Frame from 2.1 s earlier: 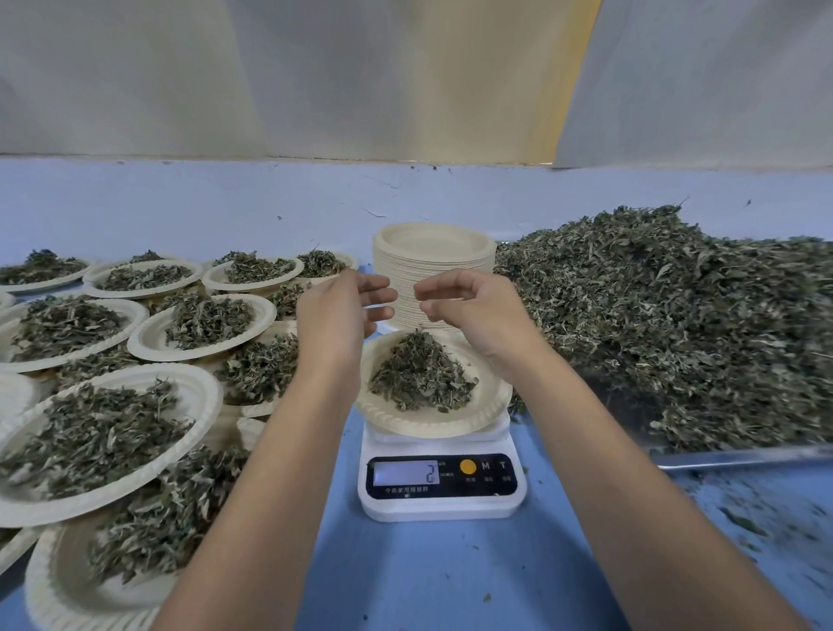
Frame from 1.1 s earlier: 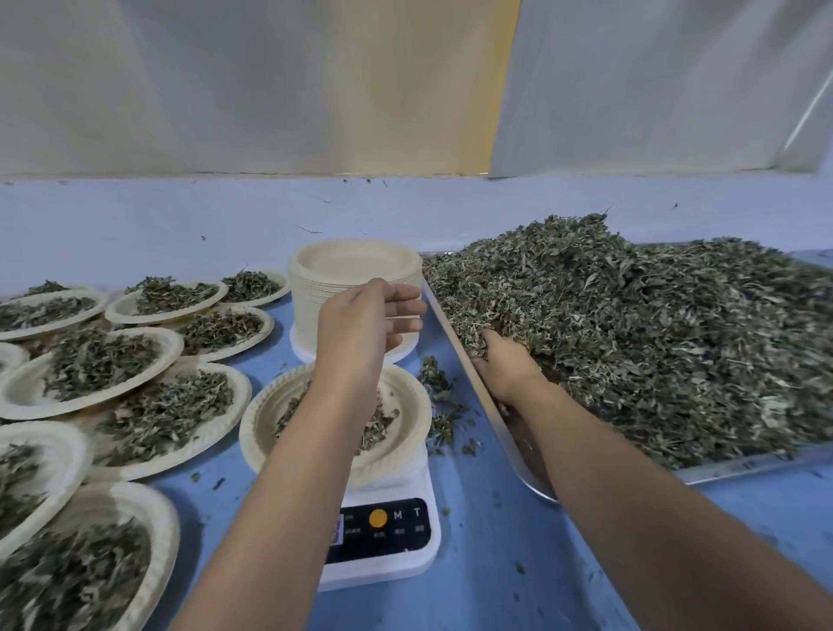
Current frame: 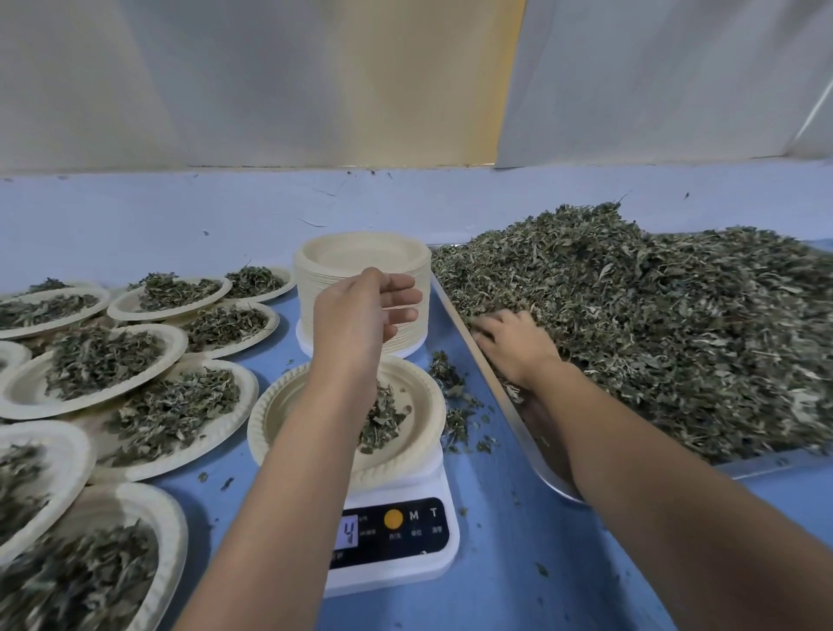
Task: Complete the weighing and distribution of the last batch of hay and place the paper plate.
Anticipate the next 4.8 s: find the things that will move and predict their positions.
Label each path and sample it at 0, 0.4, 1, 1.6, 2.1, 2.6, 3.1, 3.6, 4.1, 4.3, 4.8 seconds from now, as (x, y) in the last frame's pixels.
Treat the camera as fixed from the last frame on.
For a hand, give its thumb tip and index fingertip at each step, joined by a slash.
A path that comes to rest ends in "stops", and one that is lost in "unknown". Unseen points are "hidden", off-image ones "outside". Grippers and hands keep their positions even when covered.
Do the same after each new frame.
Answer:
small handful of dried leaves: hidden hidden (490, 336) (470, 278) (339, 325) (348, 331) (356, 315) (348, 317) (321, 312) (318, 315) (314, 330)
left hand: (380, 282)/(412, 281) (375, 280)/(409, 280) (372, 275)/(406, 274) (316, 273)/(354, 271) (255, 269)/(293, 264) (253, 270)/(291, 267) (255, 273)/(293, 270) (256, 276)/(295, 271) (310, 298)/(339, 289) (324, 310)/(330, 291) (303, 310)/(322, 294)
right hand: (475, 327)/(472, 314) (473, 330)/(472, 322) (497, 343)/(489, 336) (466, 252)/(461, 250) (331, 330)/(326, 329) (315, 335)/(320, 335) (333, 297)/(323, 297) (323, 303)/(314, 301) (301, 293)/(287, 285) (299, 308)/(278, 302) (311, 297)/(280, 295)

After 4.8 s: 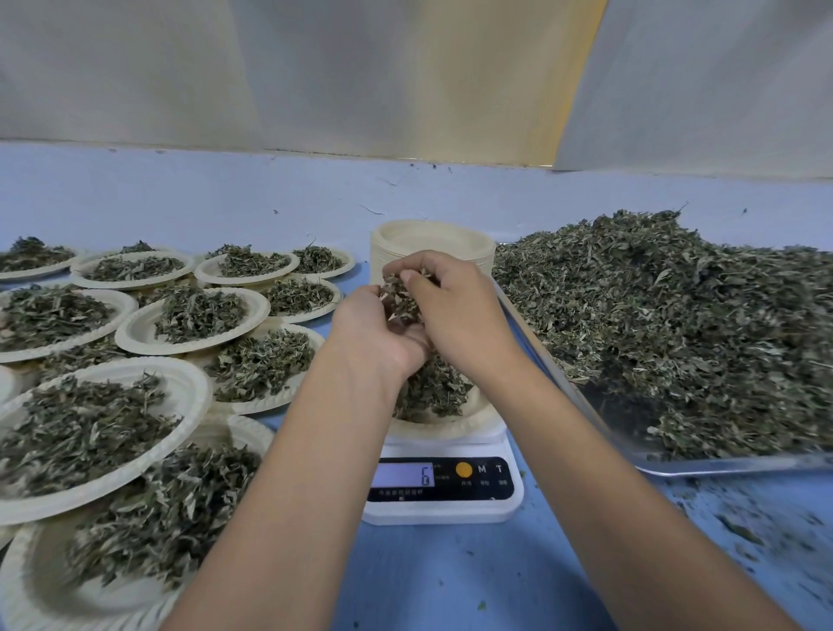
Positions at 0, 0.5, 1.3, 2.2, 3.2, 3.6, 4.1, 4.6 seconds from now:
small handful of dried leaves: (405, 299) (409, 305) (371, 303) (370, 305) (369, 308) (404, 307) (378, 307) (390, 301)
left hand: (394, 282)/(414, 269) (393, 282)/(416, 272) (366, 273)/(388, 264) (360, 280)/(386, 267) (358, 284)/(385, 270) (396, 281)/(411, 272) (371, 281)/(400, 270) (383, 271)/(411, 267)
right hand: (407, 269)/(381, 266) (427, 273)/(389, 257) (449, 270)/(419, 256) (443, 282)/(414, 268) (441, 278)/(412, 260) (417, 290)/(388, 259) (427, 264)/(422, 236) (377, 306)/(372, 277)

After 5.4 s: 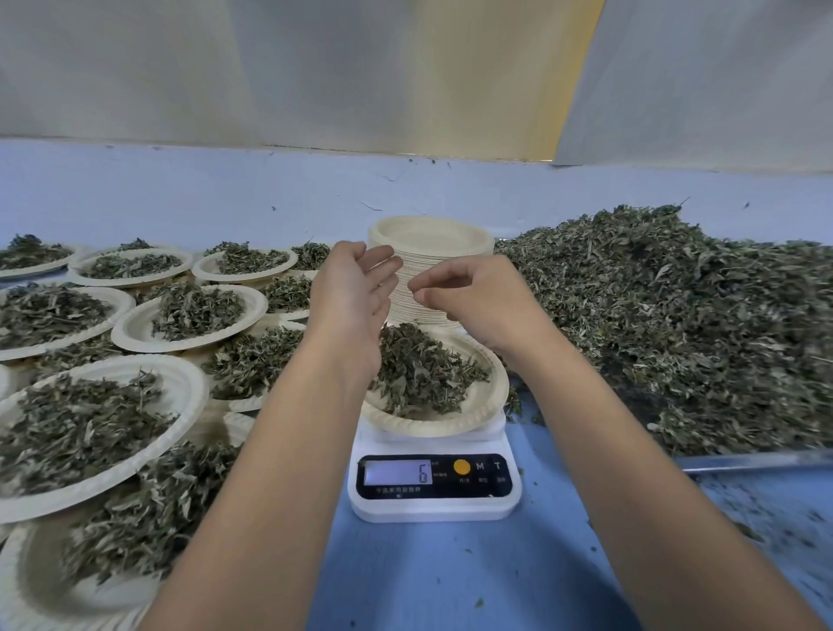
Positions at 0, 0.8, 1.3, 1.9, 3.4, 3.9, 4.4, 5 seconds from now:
pinch of dried leaves: hidden hidden (547, 346) (553, 300) (427, 278) hidden hidden hidden
left hand: (364, 249)/(401, 246) (434, 262)/(476, 263) (469, 270)/(509, 268) (413, 258)/(451, 251) (355, 269)/(387, 257) (363, 272)/(393, 256) (401, 257)/(436, 258) (326, 300)/(327, 299)
right hand: (415, 293)/(408, 285) (562, 336)/(559, 336) (544, 349)/(542, 346) (551, 283)/(546, 278) (428, 268)/(420, 270) (426, 275)/(421, 274) (462, 272)/(451, 273) (497, 319)/(477, 299)

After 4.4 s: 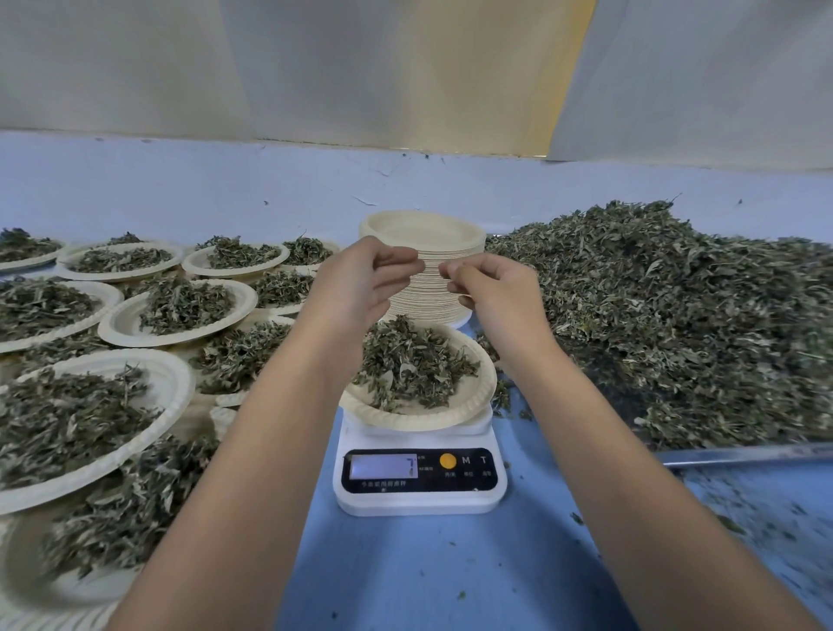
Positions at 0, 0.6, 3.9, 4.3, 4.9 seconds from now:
paper plate with dried leaves: (415, 376) (412, 374) hidden outside outside
left hand: (388, 251)/(423, 252) (314, 294)/(316, 294) unknown
right hand: (450, 267)/(439, 267) (486, 314)/(466, 293) (147, 240)/(135, 238) (162, 238)/(144, 233) (399, 226)/(394, 224)

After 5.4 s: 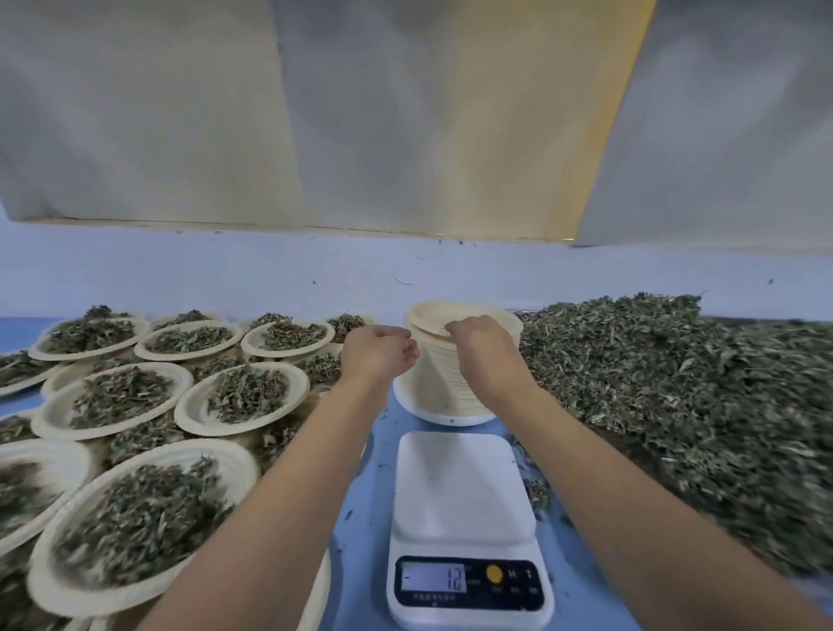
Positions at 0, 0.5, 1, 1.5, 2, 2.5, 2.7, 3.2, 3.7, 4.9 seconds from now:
beige paper plate: (463, 320) (461, 398) (451, 466) (460, 478) stops
large handful of dried leaves: hidden hidden hidden hidden hidden hidden (590, 405) (591, 398) (554, 351) (449, 430)
left hand: (401, 344)/(410, 341) (392, 395)/(396, 383) (368, 439)/(381, 459) (371, 418)/(385, 417) (519, 393)/(546, 392) (518, 397)/(548, 395) (511, 389)/(542, 388) (493, 379)/(522, 378) (422, 379)/(442, 369) (400, 390)/(411, 379)
right hand: (470, 337)/(448, 317) (518, 352)/(525, 324) (503, 417)/(499, 404) (534, 399)/(522, 387) (568, 403)/(573, 378) (556, 409)/(567, 388) (558, 418)/(565, 400) (591, 393)/(587, 381) (567, 333)/(549, 329) (429, 403)/(437, 392)

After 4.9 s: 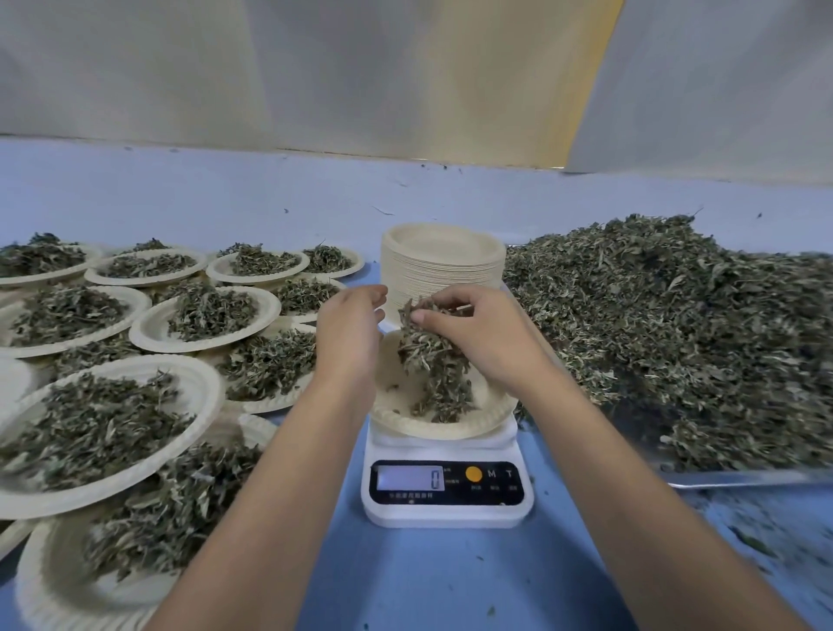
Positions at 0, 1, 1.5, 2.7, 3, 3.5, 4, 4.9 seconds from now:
large handful of dried leaves: (428, 341) (420, 301) (410, 310) (404, 304) (387, 297) (382, 290) (383, 292) (420, 298)
left hand: (375, 296)/(387, 286) (395, 261)/(421, 263) (399, 292)/(410, 285) (405, 290)/(406, 280) (389, 290)/(375, 285) (381, 280)/(377, 273) (380, 282)/(380, 276) (430, 289)/(435, 285)
right hand: (407, 309)/(416, 301) (403, 282)/(398, 272) (425, 286)/(419, 270) (412, 309)/(408, 288) (442, 302)/(431, 286) (432, 299)/(430, 291) (422, 296)/(426, 298) (427, 300)/(430, 283)

